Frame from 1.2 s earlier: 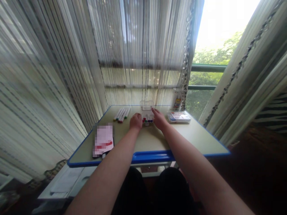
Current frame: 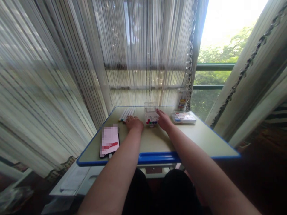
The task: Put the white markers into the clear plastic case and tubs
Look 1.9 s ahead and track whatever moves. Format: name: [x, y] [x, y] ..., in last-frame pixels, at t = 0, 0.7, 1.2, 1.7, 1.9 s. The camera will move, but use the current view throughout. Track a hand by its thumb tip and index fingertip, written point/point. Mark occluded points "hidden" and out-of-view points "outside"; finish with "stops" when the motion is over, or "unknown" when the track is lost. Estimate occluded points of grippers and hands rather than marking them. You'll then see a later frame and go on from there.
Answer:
white marker with green cap: [132, 113] [136, 114] [144, 114] [145, 114] [146, 114]
left hand: [139, 121]/[135, 118] [138, 121]/[138, 120] [142, 114]/[141, 114] [144, 113]/[144, 114] [145, 113]/[145, 114]

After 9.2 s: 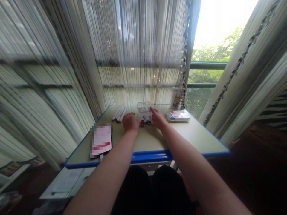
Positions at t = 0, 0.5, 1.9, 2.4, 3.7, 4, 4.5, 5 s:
clear plastic marker case: [145, 115] [144, 115] hidden [150, 112] stops
white marker with dark red cap: [122, 115] [122, 115] [133, 117] [148, 107] [147, 115] [147, 118] stops
left hand: [132, 120]/[134, 115] [131, 120]/[130, 118] [130, 120]/[129, 119] [140, 113]/[142, 110] [146, 120]/[147, 113] [147, 121]/[148, 119] [149, 121]/[150, 117] [151, 123]/[150, 119]

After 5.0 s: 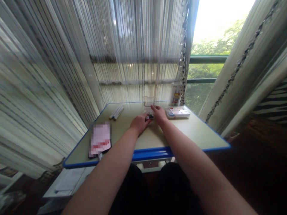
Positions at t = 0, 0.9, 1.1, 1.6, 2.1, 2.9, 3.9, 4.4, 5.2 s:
white marker with dark cap: [119, 113] [119, 113] [119, 113] [119, 113] [121, 111] [124, 111] [141, 110] [142, 111] [147, 116]
left hand: [150, 120]/[149, 117] [148, 119]/[148, 118] [147, 117]/[148, 116] [143, 115]/[144, 115] [129, 117]/[125, 112] [129, 118]/[128, 117] [141, 111]/[139, 107] [142, 111]/[138, 106] [148, 118]/[149, 117]

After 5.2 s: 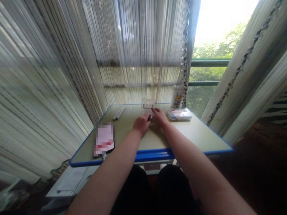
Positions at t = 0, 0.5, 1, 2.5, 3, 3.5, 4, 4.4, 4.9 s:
clear plastic marker case: [148, 111] [146, 112] [146, 112] [145, 113] [146, 113] [147, 113] [143, 114] stops
left hand: [150, 120]/[151, 119] [150, 120]/[149, 119] [150, 121]/[149, 119] [137, 116]/[138, 117] [138, 117]/[139, 118] [139, 117]/[140, 118] [131, 119]/[125, 114] [126, 118]/[123, 115] [129, 121]/[129, 120]

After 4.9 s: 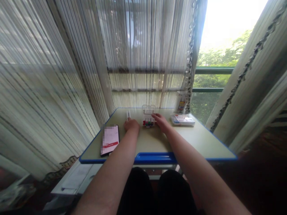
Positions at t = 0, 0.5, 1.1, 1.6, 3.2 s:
white marker with light blue cap: [130, 115] [134, 115] [137, 115] [139, 114] [154, 115]
white marker with yellow cap: [127, 115] [132, 116] [134, 115] [135, 111] [140, 115]
left hand: [134, 123]/[133, 122] [135, 123]/[135, 123] [135, 120]/[137, 120] [135, 113]/[136, 110] [144, 116]/[144, 114]
right hand: [152, 115]/[151, 115] [151, 115]/[151, 114] [151, 115]/[156, 109] [152, 115]/[156, 109] [150, 115]/[150, 113]

